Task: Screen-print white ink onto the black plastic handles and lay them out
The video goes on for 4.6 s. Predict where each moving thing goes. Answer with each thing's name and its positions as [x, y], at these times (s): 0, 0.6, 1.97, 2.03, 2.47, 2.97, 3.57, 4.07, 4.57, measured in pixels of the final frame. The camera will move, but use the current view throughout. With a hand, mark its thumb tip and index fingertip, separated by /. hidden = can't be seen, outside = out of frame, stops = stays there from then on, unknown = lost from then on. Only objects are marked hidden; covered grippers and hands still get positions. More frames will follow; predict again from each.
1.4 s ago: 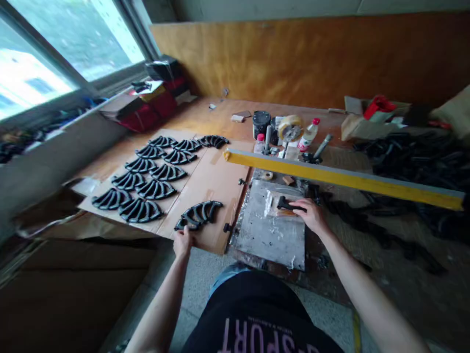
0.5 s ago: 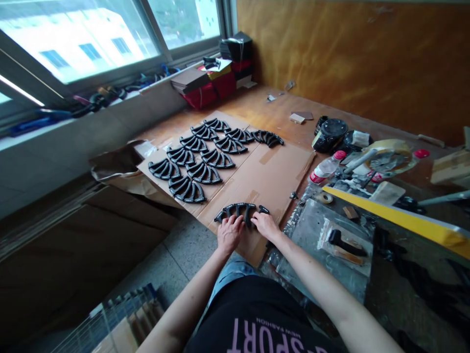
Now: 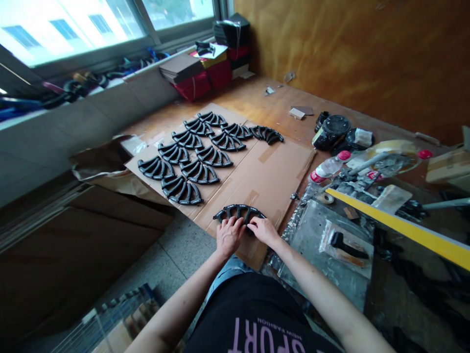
screen-printing frame with yellow edge: [397, 214] [397, 214] [397, 214] [397, 214] [397, 214] [397, 214] [313, 253] [311, 252] [314, 256]
small ink-stained squeegee: [392, 199] [392, 199] [392, 199] [392, 199] [392, 199] [392, 199] [392, 199] [360, 252] [373, 262]
fan-shaped bunch of black handles: [239, 215] [243, 212] [258, 146] stops
left hand: [245, 226]/[243, 219] [250, 227]/[245, 215] [263, 175]/[260, 163] [262, 179]/[258, 167] [255, 207]/[250, 197] [287, 219]/[276, 211] [328, 251]/[316, 238] [310, 247]/[300, 230] [318, 252]/[304, 231]
right hand: [249, 224]/[250, 226] [250, 232]/[249, 223] [247, 236]/[251, 232] [253, 235]/[257, 231] outside [460, 317]/[451, 313] [435, 265]/[447, 250] [366, 256]/[360, 256] [359, 257]/[353, 254]

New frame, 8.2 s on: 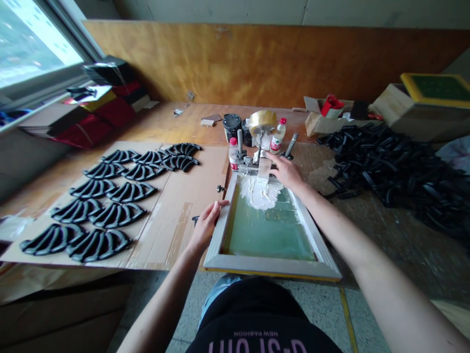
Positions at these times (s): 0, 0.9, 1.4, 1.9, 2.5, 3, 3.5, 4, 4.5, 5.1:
screen-printing frame with yellow edge: [267, 224] [281, 179] [281, 179] [272, 212] [261, 223] [263, 224] [276, 199] [280, 179] [280, 179] [279, 189]
small ink-stained squeegee: [264, 168] [266, 160] [266, 160] [266, 160] [259, 198] [262, 209] [268, 162] stops
black plastic handle: hidden hidden [284, 195] hidden hidden hidden hidden [239, 220] [180, 233] [181, 233]
black plastic handle: hidden hidden hidden hidden hidden hidden hidden hidden [321, 208] [262, 208]
left hand: [219, 204]/[226, 204] [192, 226]/[195, 238] [200, 191]/[204, 199] [215, 191]/[227, 194] [230, 221]/[228, 212] [231, 220]/[228, 212] [218, 184]/[225, 182] [243, 220]/[250, 226] [188, 234]/[185, 245] [214, 174]/[227, 177]
right hand: [273, 171]/[271, 157] [301, 214]/[306, 209] [295, 202]/[292, 199] unknown

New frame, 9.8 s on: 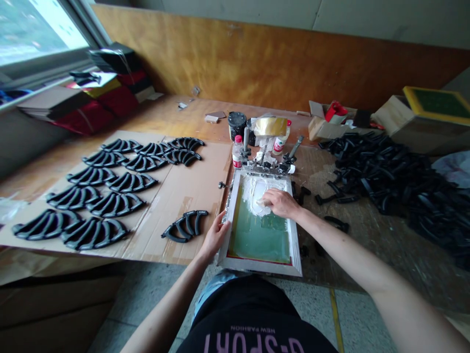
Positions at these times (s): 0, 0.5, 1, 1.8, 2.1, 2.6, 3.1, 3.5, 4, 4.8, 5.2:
screen-printing frame with yellow edge: [262, 223] [264, 224] [293, 168] [293, 168] [293, 168] [293, 168] [293, 168] [293, 168] [293, 168] [293, 168] [276, 185]
small ink-stained squeegee: [264, 201] [268, 171] [269, 157] stops
black plastic handle: [200, 221] [200, 221] [200, 221] [200, 221] [200, 221] [199, 220] [196, 216] [194, 214] [189, 175] stops
black plastic handle: [189, 223] [189, 223] [189, 223] [189, 223] [189, 223] [189, 222] [186, 217] [182, 212] [179, 172] stops
black plastic handle: [183, 227] [183, 227] [183, 227] [183, 227] [183, 227] [179, 226] [175, 219] [172, 212] [172, 171] stops
black plastic handle: [173, 233] [173, 233] [173, 233] [173, 233] [173, 233] [167, 234] [161, 223] [155, 213] [160, 169] [166, 172] [166, 172]
black plastic handle: hidden hidden [267, 205] [159, 244] [160, 244] [155, 245] [148, 231] [141, 218] [147, 168] [159, 174] [159, 174]
black plastic handle: hidden hidden hidden [305, 196] [295, 198] [259, 202] [265, 203] stops
left hand: [230, 222]/[226, 212] [223, 213]/[227, 208] [220, 176]/[235, 176] [164, 240]/[175, 254] [168, 244]/[165, 249] [188, 232]/[186, 229] [192, 229]/[185, 221] [192, 226]/[184, 218] [185, 184]/[180, 178] [206, 177]/[207, 172] [218, 167]/[231, 170]
right hand: [269, 206]/[264, 209] [270, 175]/[269, 162] [274, 207]/[270, 201] [301, 198]/[303, 196] [292, 202]/[290, 195] [258, 212]/[252, 209] [194, 230]/[193, 223] [193, 231]/[192, 222] [194, 235]/[190, 225] [252, 215]/[250, 202] [278, 213]/[273, 211]

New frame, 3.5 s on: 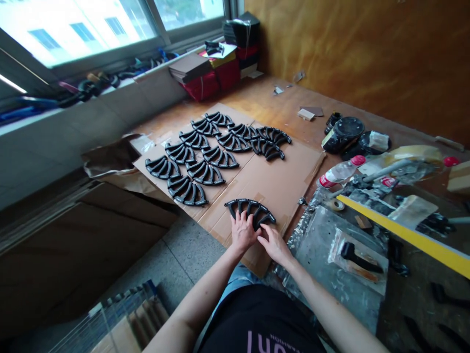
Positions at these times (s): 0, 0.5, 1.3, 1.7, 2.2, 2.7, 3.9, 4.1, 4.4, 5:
screen-printing frame with yellow edge: [404, 226] [404, 226] [404, 226] [400, 252] [335, 272] [341, 277] outside outside outside outside
small ink-stained squeegee: [411, 212] [411, 212] [411, 212] [411, 212] [392, 233] [384, 269] [436, 225] stops
black plastic handle: [265, 219] [270, 173] [282, 177] stops
black plastic handle: [258, 213] [264, 168] [281, 177] stops
black plastic handle: [250, 209] [259, 164] [272, 172] stops
black plastic handle: [241, 207] [252, 161] [265, 170] stops
black plastic handle: [231, 208] [246, 157] [254, 167] stops
black plastic handle: [360, 258] [360, 258] [368, 263] [373, 267] hidden hidden [327, 259] [286, 226] [274, 233] [272, 232]
left hand: [259, 229]/[253, 216] [263, 181]/[260, 172] [315, 202]/[310, 191] [419, 243]/[401, 236] [328, 268]/[310, 241] [325, 266]/[309, 241] [349, 274]/[344, 280] [300, 239]/[292, 247] [293, 231]/[281, 231] [392, 246]/[377, 242]
right hand: [260, 237]/[260, 225] [259, 240]/[256, 226] [338, 264]/[341, 247] [395, 298]/[383, 287] [389, 243]/[393, 231] [383, 276]/[374, 276] [355, 287]/[351, 282] [399, 314]/[399, 307] [426, 324]/[430, 323] [390, 282]/[381, 273]

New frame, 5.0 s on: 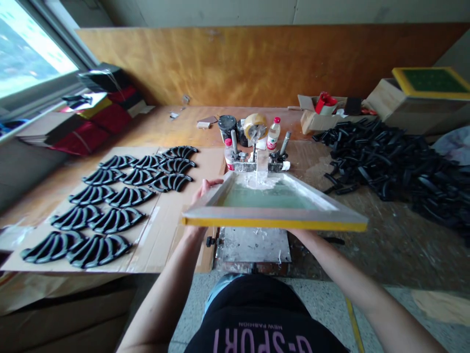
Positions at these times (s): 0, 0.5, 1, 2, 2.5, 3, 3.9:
screen-printing frame with yellow edge: [267, 199] [258, 222] [258, 224] [271, 173] [271, 173] [271, 173] [256, 225]
small ink-stained squeegee: [262, 162] [260, 184] [259, 200] [260, 158] [260, 158] [260, 158] [258, 180]
black plastic handle: hidden hidden hidden [261, 204] hidden hidden [185, 234]
left hand: [206, 183]/[222, 186] [228, 219]/[225, 210] [228, 218]/[225, 210] [228, 189]/[233, 190] unknown
right hand: [275, 205]/[272, 204] [261, 186]/[259, 183] [263, 205]/[259, 207] [267, 207]/[264, 201] [307, 189]/[302, 183] [281, 201]/[277, 196] [260, 184]/[258, 178]

